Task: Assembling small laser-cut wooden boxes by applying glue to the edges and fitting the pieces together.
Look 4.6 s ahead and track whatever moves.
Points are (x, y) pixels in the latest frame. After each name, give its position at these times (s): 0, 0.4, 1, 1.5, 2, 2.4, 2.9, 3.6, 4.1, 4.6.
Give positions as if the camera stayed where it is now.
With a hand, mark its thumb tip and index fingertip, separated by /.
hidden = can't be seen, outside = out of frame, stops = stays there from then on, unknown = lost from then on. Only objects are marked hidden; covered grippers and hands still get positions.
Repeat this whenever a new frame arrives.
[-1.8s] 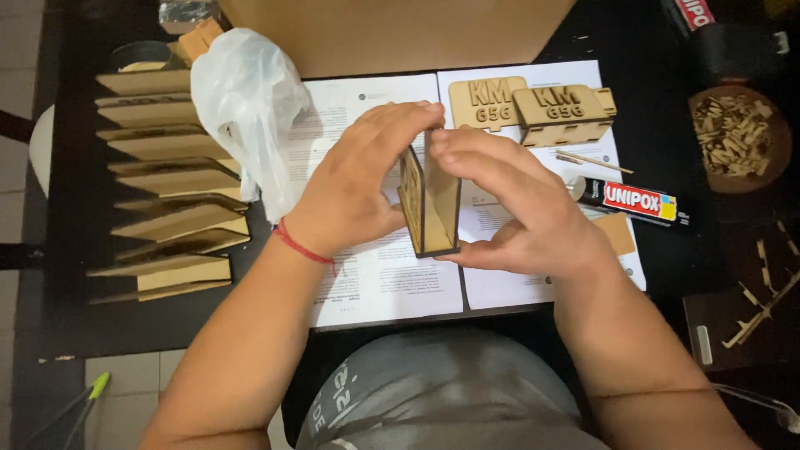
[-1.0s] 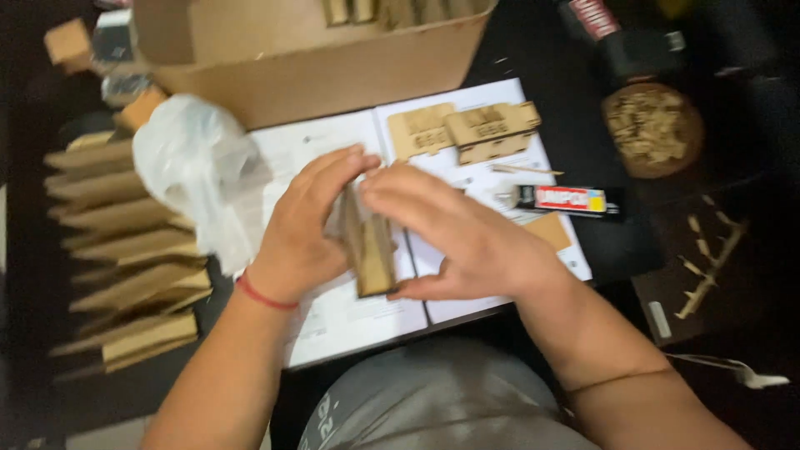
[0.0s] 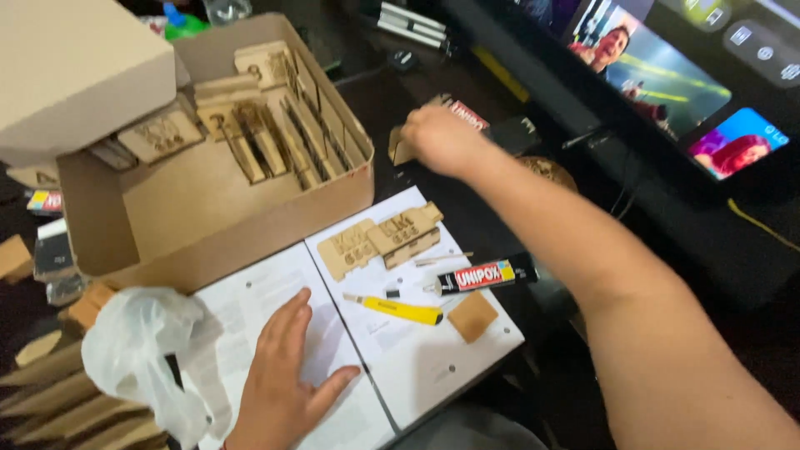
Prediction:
black rectangular battery: (512, 132) (512, 132) (512, 132) (497, 143) (499, 140) (488, 96) (399, 113) (392, 119) (388, 118) hidden
left hand: (356, 372)/(310, 306) (357, 367)/(326, 308) (355, 370)/(327, 310) (351, 374)/(336, 325) (351, 376)/(339, 327) (357, 372)/(344, 328) (356, 369)/(344, 323) (354, 368)/(345, 323) (329, 362)/(335, 359) (321, 349)/(324, 343)
right hand: (412, 145)/(420, 145) (403, 150)/(395, 139) (432, 116)/(415, 102) (512, 161)/(484, 118) (515, 163)/(490, 121) (508, 124)/(474, 70) (433, 132)/(385, 90) (422, 144)/(368, 92) (454, 177)/(400, 109) (490, 335)/(479, 333)

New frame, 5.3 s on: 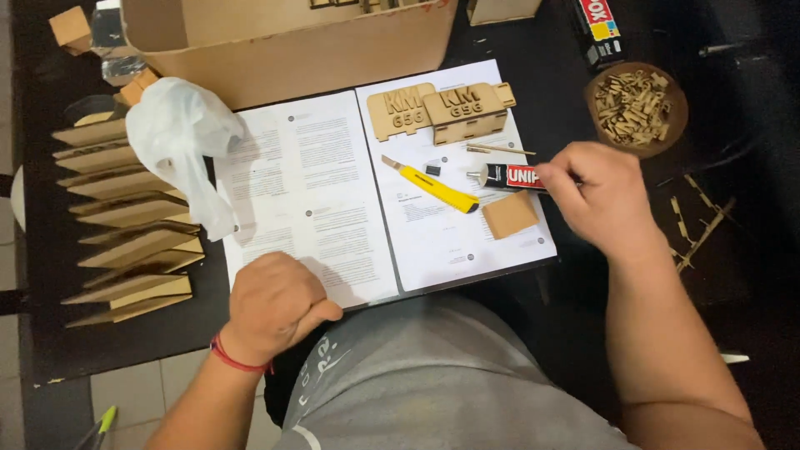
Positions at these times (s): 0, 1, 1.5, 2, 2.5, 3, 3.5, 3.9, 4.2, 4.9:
KM 656 wooden panel with attached base: (465, 110) (467, 105) (510, 75) (485, 111) (408, 225) (382, 249) (396, 256) (414, 232) (439, 130) (463, 58)
left hand: (344, 305)/(316, 305) (340, 330)/(326, 312) (342, 328)/(329, 314) (346, 326)/(333, 312) (347, 297)/(307, 216) (375, 297)/(331, 196) (397, 303)/(349, 207) (412, 274)/(369, 182) (402, 219)/(351, 138) (363, 241)/(366, 242)
right hand: (537, 165)/(550, 184) (503, 101)/(510, 76) (536, 95)/(532, 73) (532, 112)/(518, 110) (453, 226)/(442, 222) (431, 292)/(457, 216) (426, 297)/(458, 193) (454, 275)/(483, 174) (481, 139)/(481, 93) (489, 33)/(496, 67)

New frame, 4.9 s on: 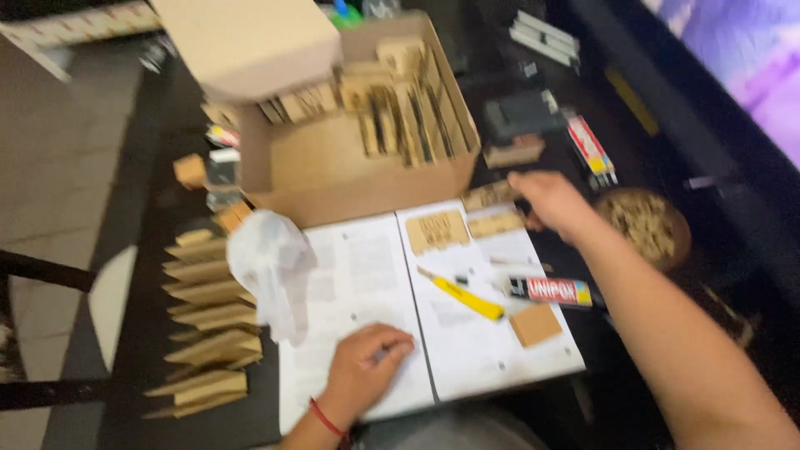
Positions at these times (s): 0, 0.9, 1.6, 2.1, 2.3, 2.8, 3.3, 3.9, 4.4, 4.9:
Unipox glue tube: (550, 290) (550, 290) (550, 290) (550, 290) (550, 290) (541, 286) (554, 281) (557, 306) (590, 374) (584, 379)
small black glue cap: (461, 279) (461, 279) (461, 279) (461, 279) (461, 279) (462, 281) (492, 274) (507, 299) (514, 349) (496, 339)
left hand: (409, 345)/(410, 345) (407, 352)/(413, 354) (414, 399)/(415, 378) (475, 424)/(466, 409) (456, 384)/(470, 376) (455, 280)/(461, 275) (487, 280)/(491, 268) (504, 303)/(511, 292) (493, 354)/(505, 344) (493, 352)/(494, 335)
right hand: (512, 179)/(518, 201) (533, 238)/(528, 238) (427, 386)/(410, 402) (487, 427)/(464, 425) (538, 378)/(510, 390) (541, 303)/(530, 277) (553, 294)/(539, 263) (559, 318)/(546, 285) (574, 390)/(539, 339) (575, 390)/(543, 348)

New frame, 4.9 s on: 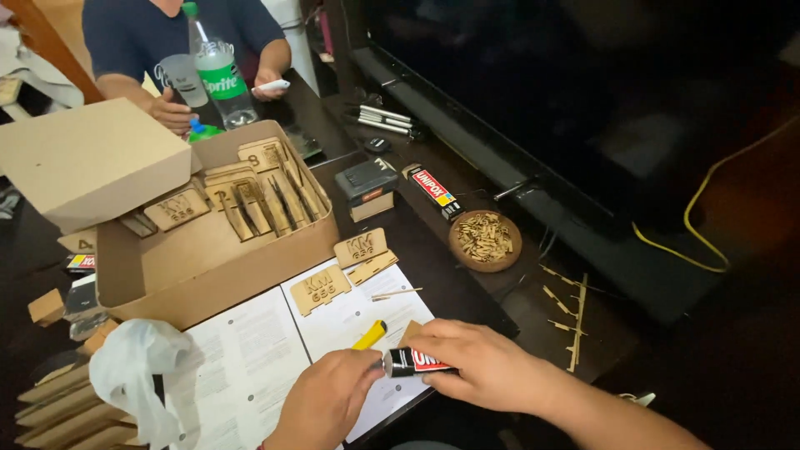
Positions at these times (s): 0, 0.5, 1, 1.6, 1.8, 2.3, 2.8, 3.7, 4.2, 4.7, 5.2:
Unipox glue tube: (425, 361) (418, 355) (439, 363) (432, 379) (493, 418) (433, 401) (443, 259) stops
small black glue cap: (378, 364) (382, 357) (389, 371) (390, 382) (390, 386) (391, 396) (421, 235) stops
yellow utility knife: (369, 336) (369, 336) (369, 336) (369, 336) (369, 336) (369, 336) (369, 336) (370, 341) (397, 314) (414, 300) (399, 299)
brown square sanding block: (411, 331) (411, 331) (411, 331) (411, 331) (411, 331) (411, 331) (411, 331) (411, 331) (437, 338) (436, 326) (431, 330)
left hand: (379, 376)/(379, 362) (374, 348)/(376, 384) (393, 377)/(386, 364) (414, 385)/(407, 384) (441, 437)/(426, 414) (396, 396)/(391, 409) (339, 351)/(330, 331) (357, 357)/(356, 336) (389, 325)/(385, 322) (400, 313)/(400, 308) (375, 369)/(373, 370)
right hand: (429, 375)/(398, 350) (425, 367)/(410, 339) (440, 387)/(410, 360) (438, 394)/(434, 382) outside (447, 419)/(427, 395) (432, 269)/(436, 239) (409, 290)/(410, 287) (438, 349)/(430, 325) (426, 337)/(428, 315) (426, 353)/(430, 317)

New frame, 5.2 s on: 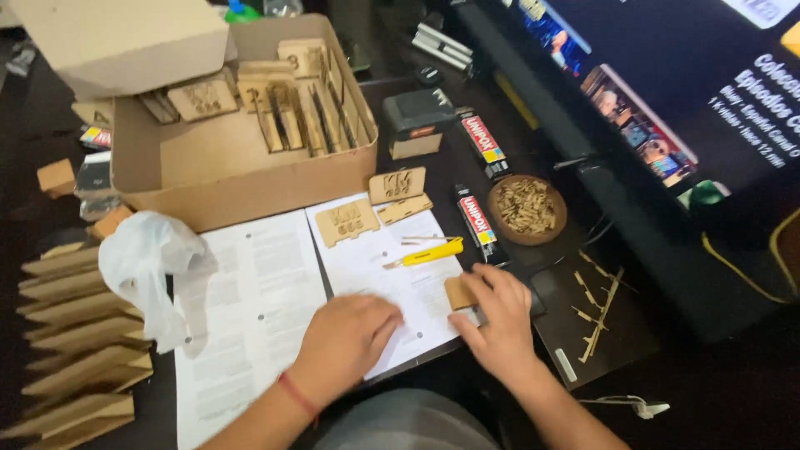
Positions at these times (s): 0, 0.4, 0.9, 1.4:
left hand: (399, 321)/(396, 321) (384, 380)/(402, 371) outside/(394, 378) outside/(433, 409)
right hand: (453, 316)/(464, 280) (401, 380)/(396, 377) (404, 392)/(398, 399) (457, 425)/(459, 431)

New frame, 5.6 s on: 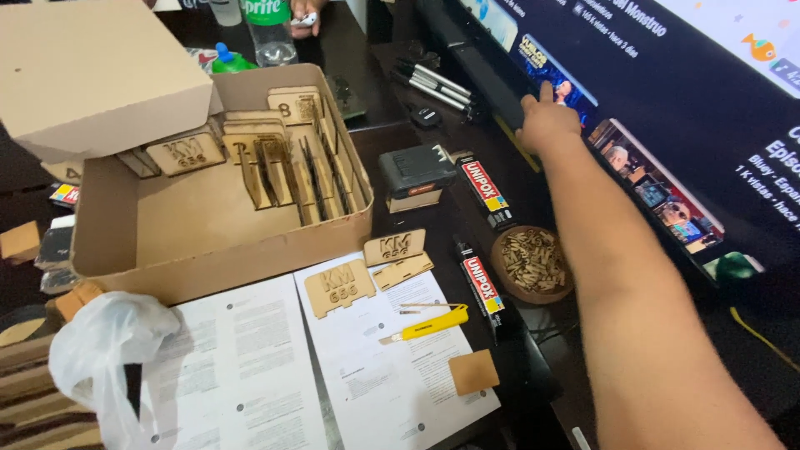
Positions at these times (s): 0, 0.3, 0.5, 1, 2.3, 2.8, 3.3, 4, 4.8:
right hand: (519, 132)/(525, 103) (472, 206)/(467, 179) (454, 370)/(439, 340) (453, 413)/(443, 402) outside/(420, 445) outside outside outside outside

